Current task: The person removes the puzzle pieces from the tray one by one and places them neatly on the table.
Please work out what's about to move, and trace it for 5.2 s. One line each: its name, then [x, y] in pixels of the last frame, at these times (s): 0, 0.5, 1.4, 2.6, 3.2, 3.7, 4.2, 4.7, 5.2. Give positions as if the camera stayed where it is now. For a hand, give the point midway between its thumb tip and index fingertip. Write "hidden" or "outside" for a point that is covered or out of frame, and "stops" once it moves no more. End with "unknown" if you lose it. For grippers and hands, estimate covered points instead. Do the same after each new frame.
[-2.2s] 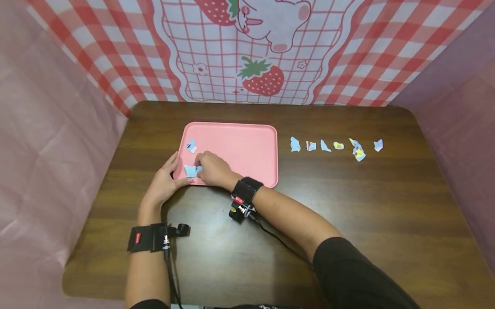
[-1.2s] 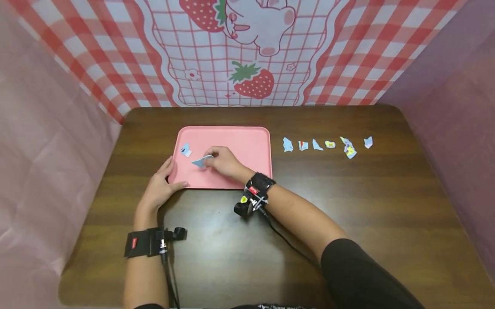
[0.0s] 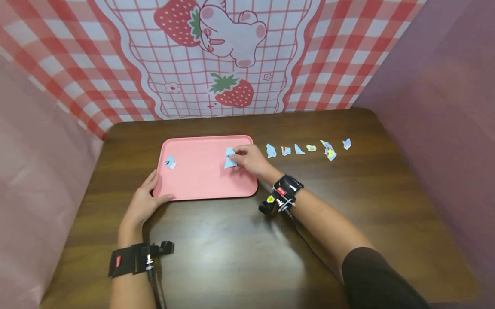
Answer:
large light blue puzzle piece: [230, 158] [252, 151] [292, 143] [358, 140] [359, 140] [358, 142] stops
right hand: [235, 155] [257, 150] [297, 141] [365, 138] [366, 141] [367, 140] [367, 135] [315, 128] [276, 132]

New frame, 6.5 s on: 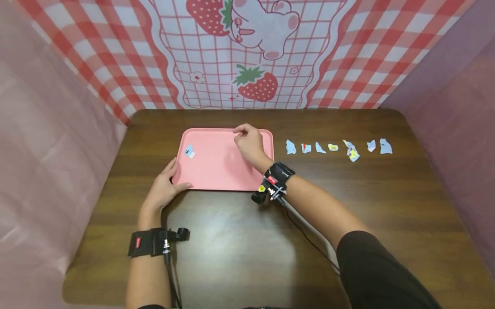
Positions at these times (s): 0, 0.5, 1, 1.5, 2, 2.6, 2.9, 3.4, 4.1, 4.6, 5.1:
small blue puzzle piece with dark mark: [189, 151] [189, 151] [189, 151] [188, 151] [191, 152] [210, 158] [250, 140] [347, 127] [405, 143] [402, 143] [401, 143]
right hand: [240, 135] [217, 147] [204, 149] [195, 151] [197, 152] [215, 152] [257, 137] [353, 125] [411, 141] stops

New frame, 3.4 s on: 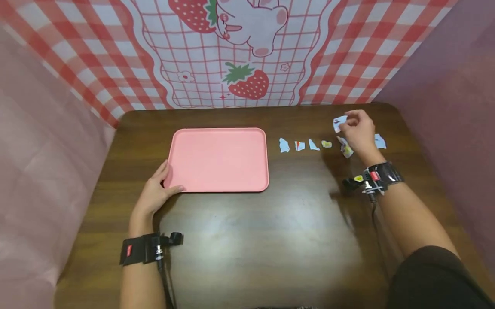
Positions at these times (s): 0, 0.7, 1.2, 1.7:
small blue puzzle piece with dark mark: [340, 124] [400, 138] stops
left hand: [183, 174] [180, 170] [177, 167] [174, 168]
right hand: [346, 121] [405, 136] stops

